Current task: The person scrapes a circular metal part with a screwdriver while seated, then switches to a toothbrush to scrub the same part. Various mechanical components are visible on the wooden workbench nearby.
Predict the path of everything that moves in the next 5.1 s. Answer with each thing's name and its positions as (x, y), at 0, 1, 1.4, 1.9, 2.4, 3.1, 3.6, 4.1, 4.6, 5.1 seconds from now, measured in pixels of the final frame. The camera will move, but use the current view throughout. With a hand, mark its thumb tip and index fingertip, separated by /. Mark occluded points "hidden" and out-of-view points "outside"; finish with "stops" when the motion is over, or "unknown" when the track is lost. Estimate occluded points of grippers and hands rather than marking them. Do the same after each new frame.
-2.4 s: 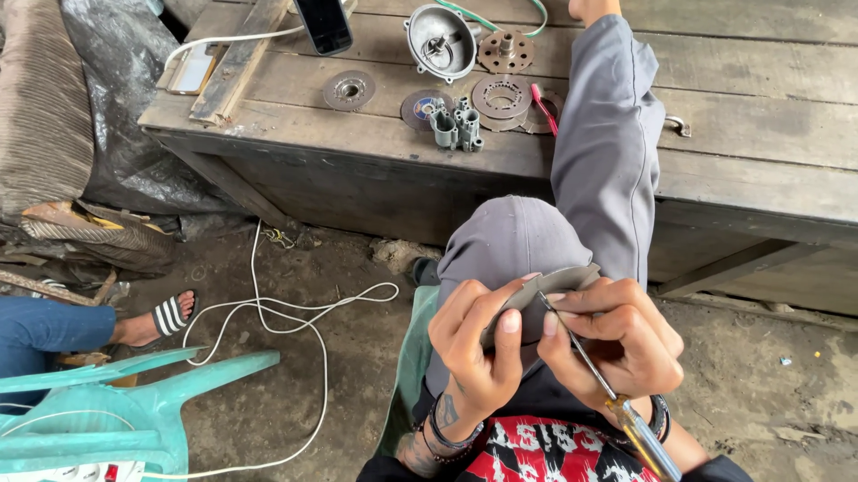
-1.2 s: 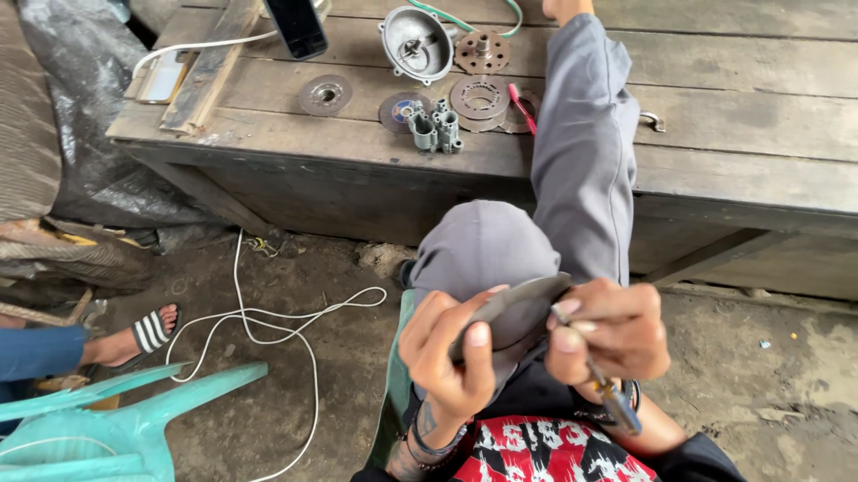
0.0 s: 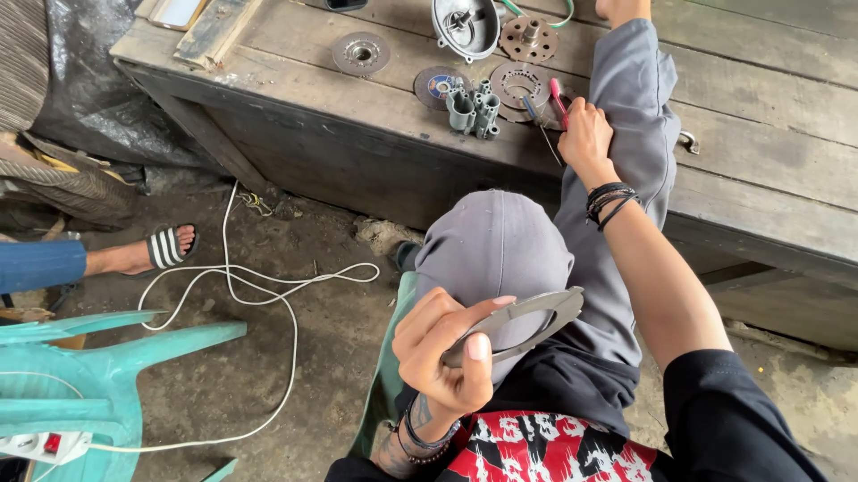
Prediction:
grey metal clutch plate ring: (516, 325) (553, 324) (562, 338) (528, 322) (381, 244) (512, 297) (537, 328) (517, 342) (483, 342) (461, 340)
pink toothbrush: (559, 104) (708, 242) (702, 249) (721, 123) (551, 79) (771, 156) (767, 108) (676, 214) (757, 186) (772, 160)
left hand: (478, 332)/(502, 305) (529, 324)/(549, 291) (527, 353)/(571, 298) (497, 302)/(529, 274) (296, 229)/(373, 174) (409, 327)/(445, 195) (445, 357)/(481, 215) (404, 393)/(516, 252) (491, 256)/(553, 251) (476, 250)/(539, 261)
right hand: (576, 134)/(576, 117) (594, 313)/(680, 253) (627, 271)/(692, 242) (739, 142)/(690, 138) (501, 150)/(548, 107) (624, 241)/(714, 183) (595, 242)/(683, 170) (582, 346)/(644, 248) (629, 329)/(686, 217) (648, 295)/(710, 203)

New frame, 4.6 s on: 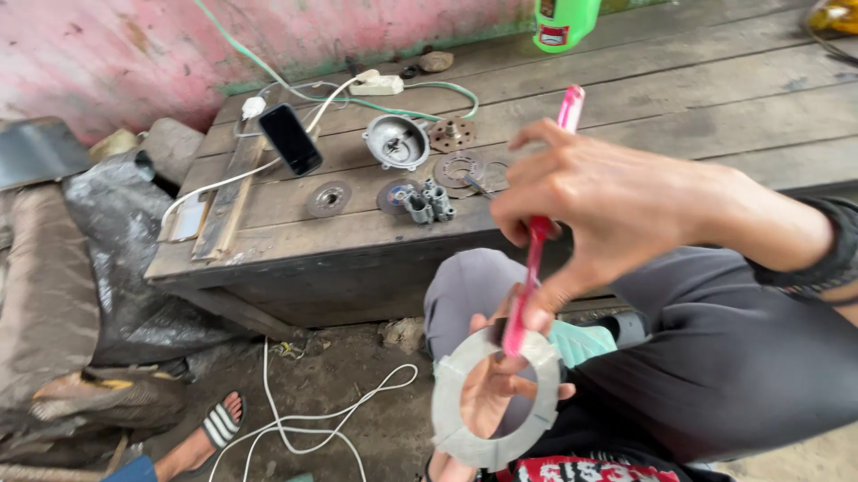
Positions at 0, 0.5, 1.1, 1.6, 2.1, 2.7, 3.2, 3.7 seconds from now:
grey metal clutch plate ring: (496, 396) (478, 402) (516, 412) (508, 394) (513, 397) (506, 376) (511, 376) (513, 380)
pink toothbrush: (542, 224) (547, 203) (547, 198) (568, 190) (552, 240) (558, 182) (545, 208) (539, 241)
left hand: (472, 320)/(519, 295) (458, 320)/(517, 308) (497, 338)/(563, 329) (456, 410)/(528, 320) (510, 316)/(564, 320) (494, 302)/(545, 293) (507, 292)/(572, 318) (518, 299)/(572, 328)
right hand: (534, 339)/(540, 249) (533, 311)/(548, 234) (524, 325)/(548, 238) (549, 317)/(575, 233) (546, 360)/(560, 271) (536, 291)/(554, 216) (535, 322)/(553, 245) (530, 349)/(547, 267)

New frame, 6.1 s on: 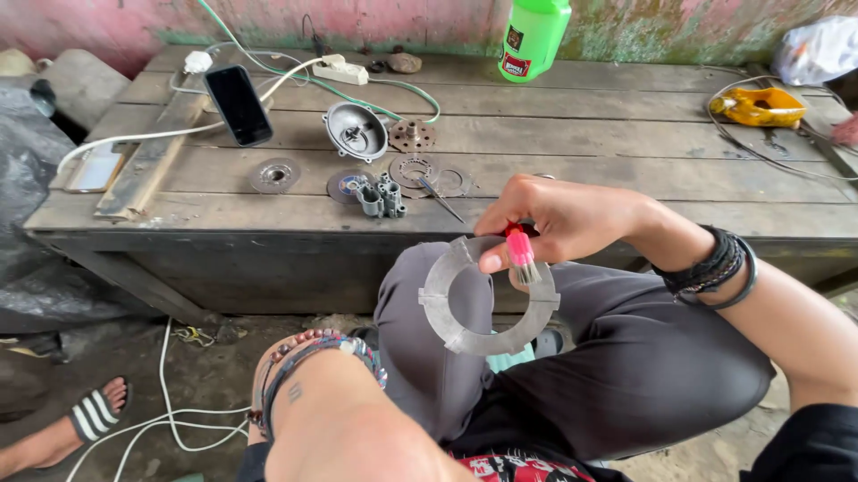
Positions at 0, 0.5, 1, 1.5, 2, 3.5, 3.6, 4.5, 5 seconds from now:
grey metal clutch plate ring: (488, 295) (489, 294) (508, 301) (476, 354) (475, 381) (482, 386) (489, 388) (489, 391) (498, 398)
pink toothbrush: (517, 241) (513, 244) (554, 226) (496, 302) (523, 222) (509, 238) (518, 229) (522, 238) (510, 252)
right hand: (482, 270)/(529, 252) (481, 273)/(531, 242) (511, 259)/(554, 247) (470, 322)/(513, 295) (512, 306)/(536, 254) (484, 395)/(488, 291) (483, 382)/(506, 280) (499, 333)/(515, 282) (495, 346)/(502, 292)

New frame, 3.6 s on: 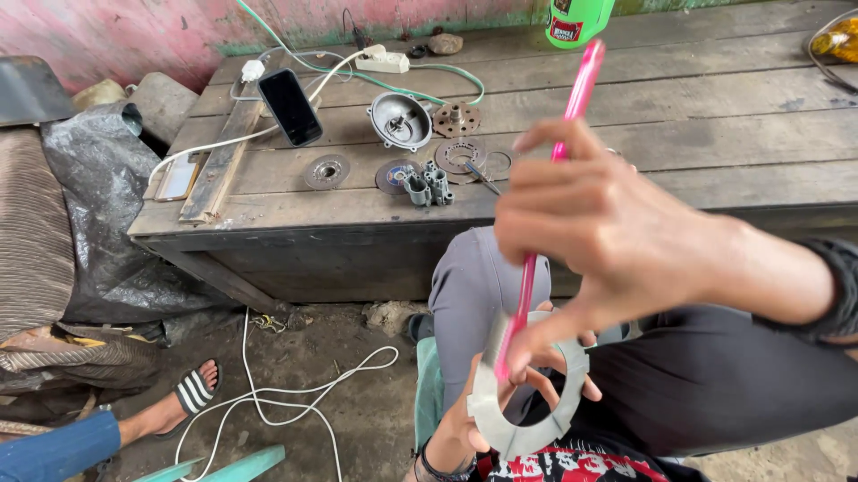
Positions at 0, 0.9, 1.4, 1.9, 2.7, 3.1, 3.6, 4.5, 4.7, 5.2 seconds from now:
grey metal clutch plate ring: (528, 383) (530, 385) (538, 393) (517, 371) (478, 375) (470, 363) (472, 360) (494, 368) (480, 364) (481, 379)
pink toothbrush: (542, 221) (550, 230) (537, 245) (584, 207) (577, 257) (584, 252) (596, 314) (568, 301) (581, 230) (578, 237)
left hand: (482, 415)/(568, 383) (488, 350)/(584, 331) (484, 420)/(587, 374) (512, 301)/(577, 319) (469, 425)/(428, 323) (493, 466)/(403, 328) (509, 458)/(397, 333) (442, 349)/(463, 305) (501, 475)/(415, 330) (442, 396)/(427, 323)
right hand: (508, 383)/(531, 275) (525, 331)/(545, 276) (523, 345)/(531, 287) (569, 286)/(580, 242) (553, 298)/(572, 295) (555, 309)/(583, 285) (564, 362)/(601, 330) (551, 356)/(574, 336) (564, 296)/(561, 289) (565, 289)/(563, 286)

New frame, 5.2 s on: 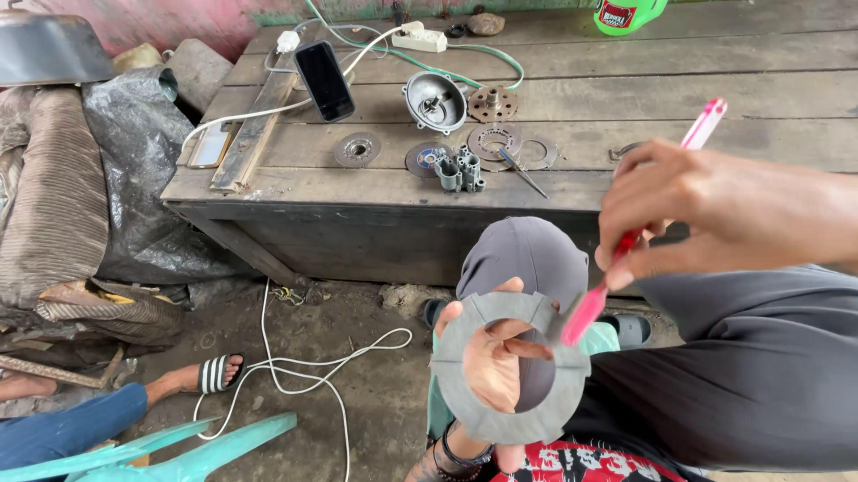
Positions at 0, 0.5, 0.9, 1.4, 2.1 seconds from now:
grey metal clutch plate ring: (511, 367) (523, 368) (522, 358) (530, 365) (532, 382)
pink toothbrush: (637, 228) (630, 275) (624, 274) (665, 222) (648, 212)
left hand: (470, 380)/(459, 305) (512, 472)/(474, 309) (518, 463)/(468, 303) (523, 467)/(482, 314) (491, 324)/(542, 311)
right hand: (617, 282)/(614, 278) (610, 325)/(617, 319) (598, 314)/(636, 301) (624, 277)/(640, 280) (620, 274)/(603, 270)

